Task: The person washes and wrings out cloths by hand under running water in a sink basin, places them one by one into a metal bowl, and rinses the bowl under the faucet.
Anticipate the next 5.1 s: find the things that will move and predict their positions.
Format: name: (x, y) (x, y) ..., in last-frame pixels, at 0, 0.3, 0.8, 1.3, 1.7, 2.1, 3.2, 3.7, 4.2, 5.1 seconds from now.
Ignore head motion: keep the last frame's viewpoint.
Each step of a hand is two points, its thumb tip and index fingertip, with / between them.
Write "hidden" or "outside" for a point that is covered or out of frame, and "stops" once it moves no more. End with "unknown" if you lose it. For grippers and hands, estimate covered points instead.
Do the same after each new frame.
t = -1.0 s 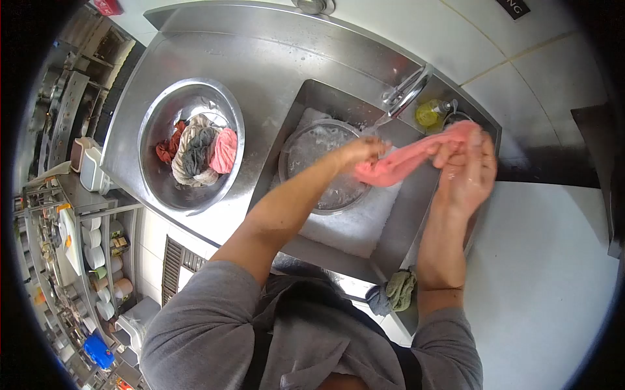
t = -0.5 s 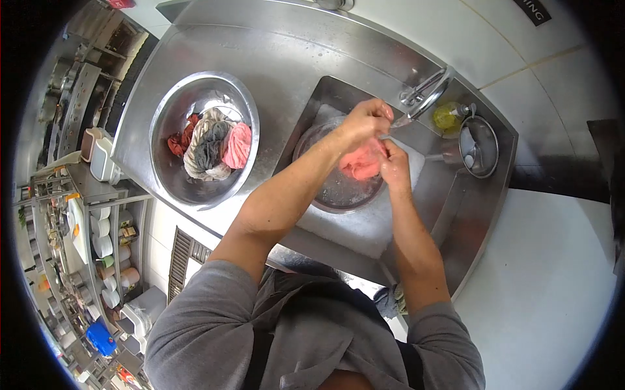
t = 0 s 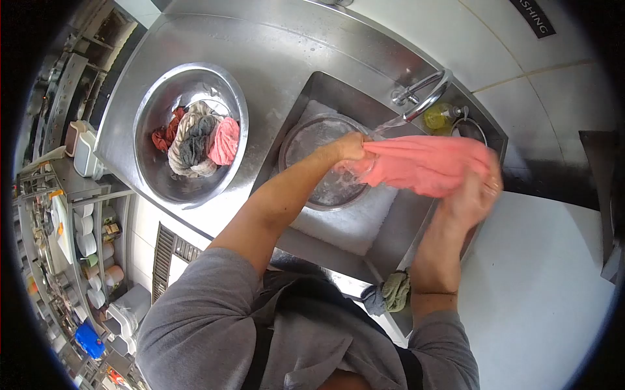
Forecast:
pink cloth: (425, 164) (386, 156) (382, 118) (348, 159) (349, 168) (353, 157) (362, 176) (349, 182) (351, 190) (339, 196)
left hand: (373, 153)/(374, 144) (370, 129)/(367, 123) (389, 119)/(392, 106) (309, 136)/(331, 141) (336, 134)/(350, 137) (340, 131)/(356, 131) (354, 161)/(369, 149) (348, 166)/(349, 172) (356, 172)/(357, 165) (355, 205)/(365, 193)
right hand: (458, 164)/(459, 143) (410, 178)/(416, 168) (338, 142)/(351, 126) (357, 157)/(365, 146) (349, 204)/(375, 184) (361, 174)/(382, 164) (340, 194)/(355, 180) (350, 200)/(362, 184) (331, 207)/(339, 196) (362, 188)/(364, 179)

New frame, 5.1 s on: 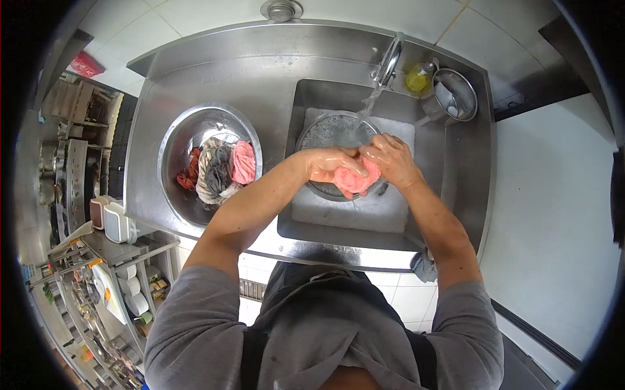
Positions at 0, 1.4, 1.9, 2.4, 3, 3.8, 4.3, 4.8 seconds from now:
pink cloth: (356, 175) (360, 180) (371, 160) (270, 120) (200, 157) (192, 167) (149, 200) (151, 206)
steel bowl of wrung cloths: (209, 166) (209, 166) (209, 166) (209, 166) (213, 172) (206, 178) (165, 205) (161, 212)
steel washing basin: (339, 149) (339, 149) (339, 149) (339, 149) (344, 160) (361, 134) (383, 153) (365, 144)
left hand: (365, 167)/(373, 159) (358, 187)/(361, 188) (354, 158)/(357, 149) (250, 147)/(239, 124) (194, 215)/(191, 217) (200, 228)/(199, 226) (173, 261)/(172, 255) (172, 260)/(170, 259)
right hand: (369, 155)/(367, 147) (366, 164)/(363, 157) (360, 164)/(360, 158) (359, 91)/(360, 92) (376, 157)/(387, 157) (367, 129)/(366, 123) (416, 148)/(416, 140) (411, 181)/(415, 174)

